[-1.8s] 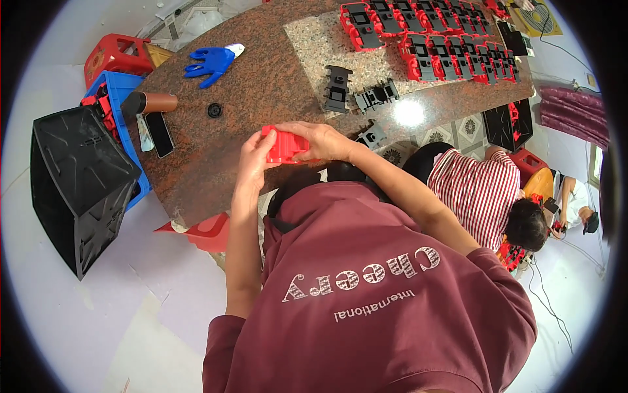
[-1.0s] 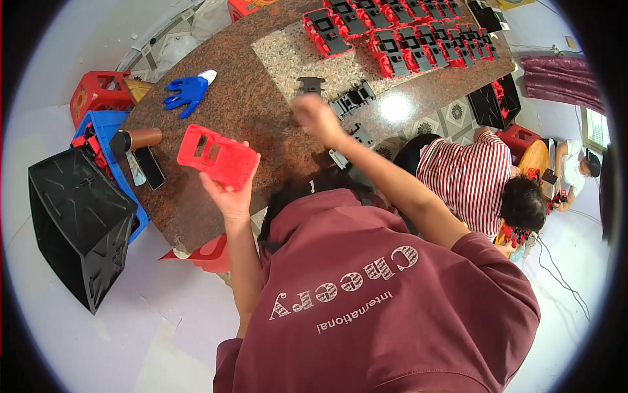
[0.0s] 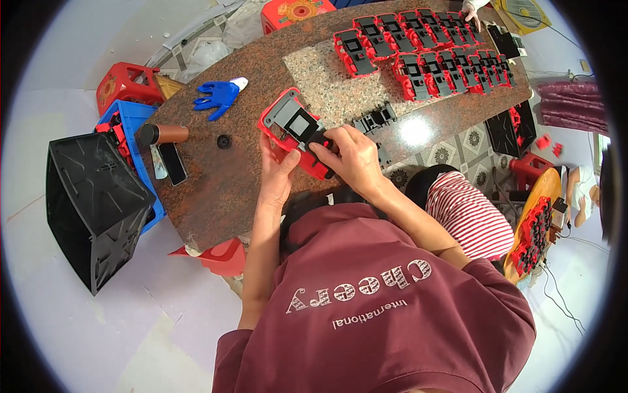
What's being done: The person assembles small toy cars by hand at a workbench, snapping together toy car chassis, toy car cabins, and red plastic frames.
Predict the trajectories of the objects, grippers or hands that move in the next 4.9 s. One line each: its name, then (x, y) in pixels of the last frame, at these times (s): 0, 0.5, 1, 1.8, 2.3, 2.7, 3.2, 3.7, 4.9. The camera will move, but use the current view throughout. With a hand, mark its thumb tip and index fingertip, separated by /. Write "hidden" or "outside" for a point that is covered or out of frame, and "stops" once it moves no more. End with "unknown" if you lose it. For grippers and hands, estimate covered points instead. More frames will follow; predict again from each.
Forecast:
red toy car body: (292, 136) (312, 136) (359, 146) (484, 29) (472, 24) (468, 31) (473, 22) (484, 24) (484, 24)
black toy car chassis: (302, 128) (306, 139) (337, 142) (483, 30) (479, 28) (476, 25) (473, 23) (484, 24) (484, 24)
row of three red and black toy cars: (375, 40) (375, 40) (375, 40) (375, 40) (374, 37) (370, 39) (370, 38) (382, 34) (383, 22)
red and black toy car: (415, 30) (415, 30) (415, 30) (415, 30) (415, 30) (415, 30) (415, 30) (427, 27) (444, 23)
red and black toy car: (434, 28) (434, 28) (434, 28) (434, 28) (434, 28) (434, 28) (434, 28) (443, 24) (450, 22)
red and black toy car: hidden hidden (447, 29) (447, 29) (447, 29) (447, 29) (447, 29) (454, 26) (465, 24)
red and black toy car: hidden hidden (460, 28) (460, 28) (455, 29) (453, 31) (453, 31) (463, 23) (478, 24)
left hand: (299, 151)/(272, 119) (290, 138)/(278, 118) (311, 128)/(318, 113) (343, 71)/(310, 73) (360, 52)/(323, 48) (356, 53)/(321, 49) (360, 51)/(324, 48) (374, 45)/(341, 41) (372, 33)/(344, 24)
right hand: (316, 148)/(328, 136) (317, 144)/(329, 106) (345, 173)/(355, 136) (479, 38)/(484, 43) (455, 40)/(460, 24) (464, 40)/(466, 32) (467, 34)/(470, 26) (452, 33)/(453, 21) (402, 36)/(409, 18)

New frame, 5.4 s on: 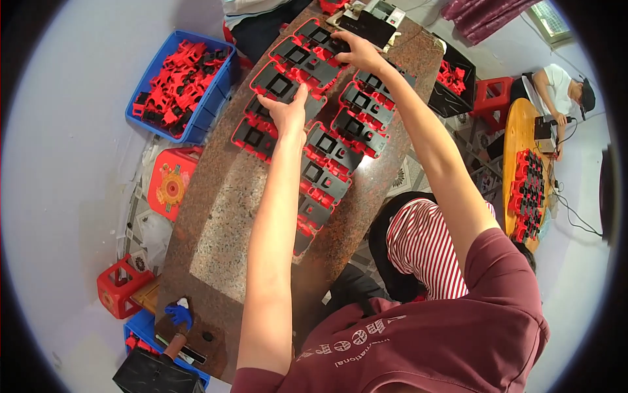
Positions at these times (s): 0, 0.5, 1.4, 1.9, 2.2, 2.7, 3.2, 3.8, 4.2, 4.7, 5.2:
row of three red and black toy cars: (305, 64) (306, 77) stops
red and black toy car: (302, 239) (302, 239) (292, 237) (279, 231) (272, 237) (272, 237) (272, 237) (272, 237) (272, 237) (275, 223) (324, 160)
row of three red and black toy cars: (324, 180) (324, 180) (324, 180) (324, 180) (318, 185) (392, 130) (387, 103) (388, 99) (366, 100) stops
left hand: (303, 85)/(258, 95) (286, 110)/(254, 115) (298, 241)/(272, 252) (309, 232)/(272, 226) (314, 215)/(288, 213) (382, 179)/(359, 159) (378, 142)/(349, 130) (375, 133)/(340, 126) (361, 170)/(320, 153) (294, 236)/(271, 225) (358, 183)/(326, 166)
right hand: (336, 56)/(330, 34) (341, 58)/(336, 32) (347, 170)/(352, 147) (345, 184)/(352, 151) (343, 185)/(349, 150) (417, 135)/(422, 99) (419, 68)/(422, 65) (429, 75)/(413, 76) (424, 114)/(411, 118) (294, 255)/(303, 218) (357, 167)/(348, 170)

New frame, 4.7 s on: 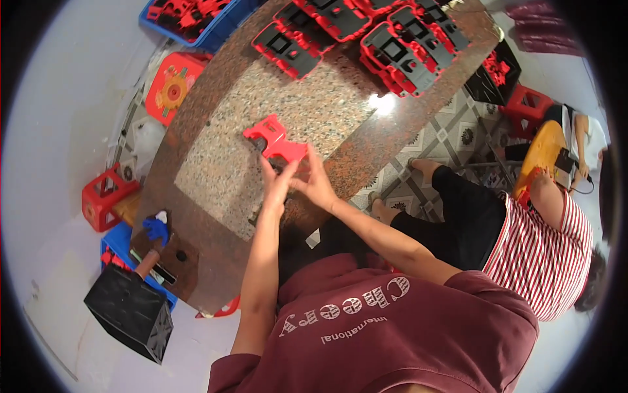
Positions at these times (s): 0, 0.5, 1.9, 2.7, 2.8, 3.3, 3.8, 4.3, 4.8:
black toy car chassis: (269, 211) (269, 211) (333, 300) (407, 321) (414, 320) (439, 304) (448, 298) hidden hidden
red and black toy car: (277, 141) (350, 85) hidden hidden hidden hidden hidden hidden hidden
left hand: (294, 161)/(270, 144) (379, 122)/(348, 94) (311, 289)/(321, 282) (408, 311)/(404, 311) (417, 309)/(414, 310) (442, 296)/(438, 297) (444, 302)/(444, 287) (439, 297)/(439, 286) (435, 310)/(440, 296)
right hand: (288, 183)/(308, 144) (380, 106)/(369, 107) (323, 302)/(322, 288) (399, 319)/(406, 314) (414, 313)/(421, 313) (451, 309)/(443, 310) (448, 301)/(440, 303) (445, 299)/(441, 293) (443, 308)/(442, 298)

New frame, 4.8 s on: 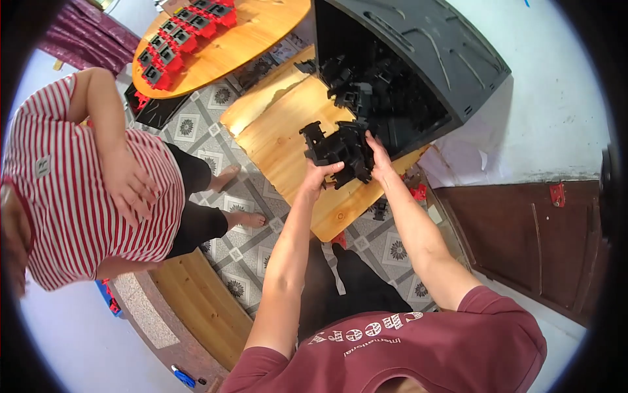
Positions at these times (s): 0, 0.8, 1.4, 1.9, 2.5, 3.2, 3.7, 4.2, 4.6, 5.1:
bunch of black toy car chassis: (339, 150) (263, 256) (161, 323) (153, 321) stops
stack of red toy car bodies: hidden hidden hidden hidden hidden (376, 179) (376, 179) (376, 179) (364, 168) (400, 210)
left hand: (342, 163)/(325, 149) (257, 284)/(245, 266) (159, 330)/(164, 328) (161, 331)/(167, 342) (170, 290)/(169, 276) (309, 355)/(317, 341) (388, 317)/(390, 302) (370, 205)/(355, 207) (346, 162)/(343, 166) (390, 215)/(379, 207)
right hand: (367, 133)/(363, 131) (274, 233)/(273, 230) (151, 314)/(155, 301) (166, 303)/(168, 297) (187, 309)/(192, 300) (358, 351)/(362, 345) (403, 293)/(404, 287) (402, 204)/(404, 198) (375, 173)/(382, 155) (413, 224)/(421, 206)

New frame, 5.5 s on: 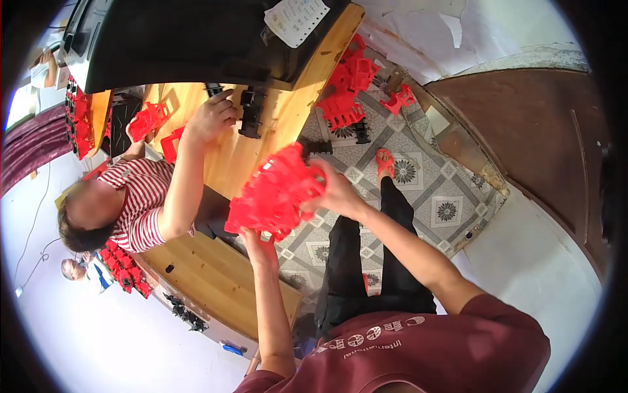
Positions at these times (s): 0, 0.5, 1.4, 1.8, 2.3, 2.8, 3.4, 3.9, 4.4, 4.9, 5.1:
stack of red toy car bodies: (277, 194) (230, 140) (256, 129) (256, 129) (256, 129) (256, 129) (256, 129) (256, 129) (256, 129) hidden hidden
bunch of red toy car bodies: (347, 86) (347, 86) (340, 85) (339, 83) (339, 87) (346, 91) (383, 141) (291, 293) (202, 342) (153, 313) (150, 295)
left hand: (241, 223)/(240, 214) (198, 155)/(222, 143) (314, 112)/(333, 105) (316, 105)/(317, 102) (316, 102)/(319, 107) (323, 105)/(308, 102) (354, 164)/(330, 152) (282, 321)/(253, 307) (219, 356)/(217, 355) (159, 329)/(162, 331) (152, 311)/(157, 312)
right hand: (302, 207)/(309, 160) (251, 134)/(272, 94) (348, 50)/(352, 35) (351, 57)/(352, 45) (355, 72)/(356, 61) (369, 83)/(368, 73) (418, 141)/(420, 122) (332, 293)/(324, 242) (193, 335)/(179, 318) (143, 297)/(139, 287) (143, 283)/(144, 271)

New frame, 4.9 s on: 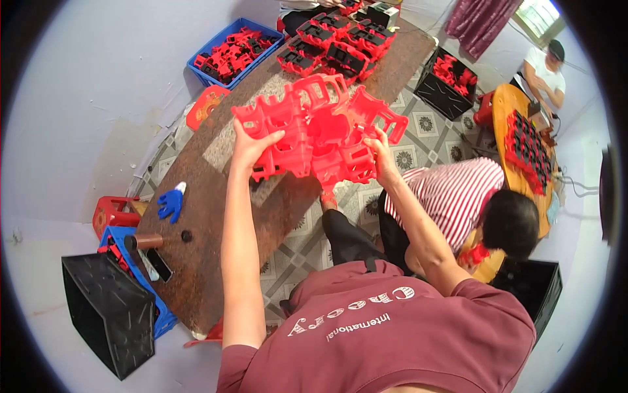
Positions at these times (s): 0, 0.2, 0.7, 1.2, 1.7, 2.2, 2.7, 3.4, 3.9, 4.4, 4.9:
bunch of red toy car bodies: (319, 133) (316, 108) (302, 106) (289, 117) stops
red toy car body: hidden hidden (305, 75) (293, 86) (293, 86) (297, 83) (226, 249) (218, 245) (215, 228) (195, 225) (187, 220)
black toy car chassis: (303, 151) (303, 151) (303, 151) (303, 151) (291, 163) (289, 159) hidden hidden hidden hidden hidden
black toy car chassis: hidden hidden hidden hidden (233, 170) (234, 160) (230, 209) (218, 208) (202, 210) (203, 199) (194, 209)
left hand: (281, 130)/(249, 112) (287, 97)/(257, 84) (269, 87)/(251, 98) (246, 143)/(226, 139) (263, 197)/(244, 176) (266, 165)/(251, 148) (217, 247)/(213, 241) (201, 242)/(192, 243) (208, 218)/(191, 211) (180, 229)/(172, 226) (177, 232)/(169, 215)
right hand: (367, 138)/(371, 126) (354, 115)/(357, 114) (336, 101)/(328, 106) (351, 96)/(352, 104) (296, 181)/(301, 165) (299, 88)/(300, 76) (252, 187)/(245, 179) (227, 220)/(218, 212) (201, 212)/(184, 211) (212, 205)/(210, 193) (202, 224)/(200, 211)

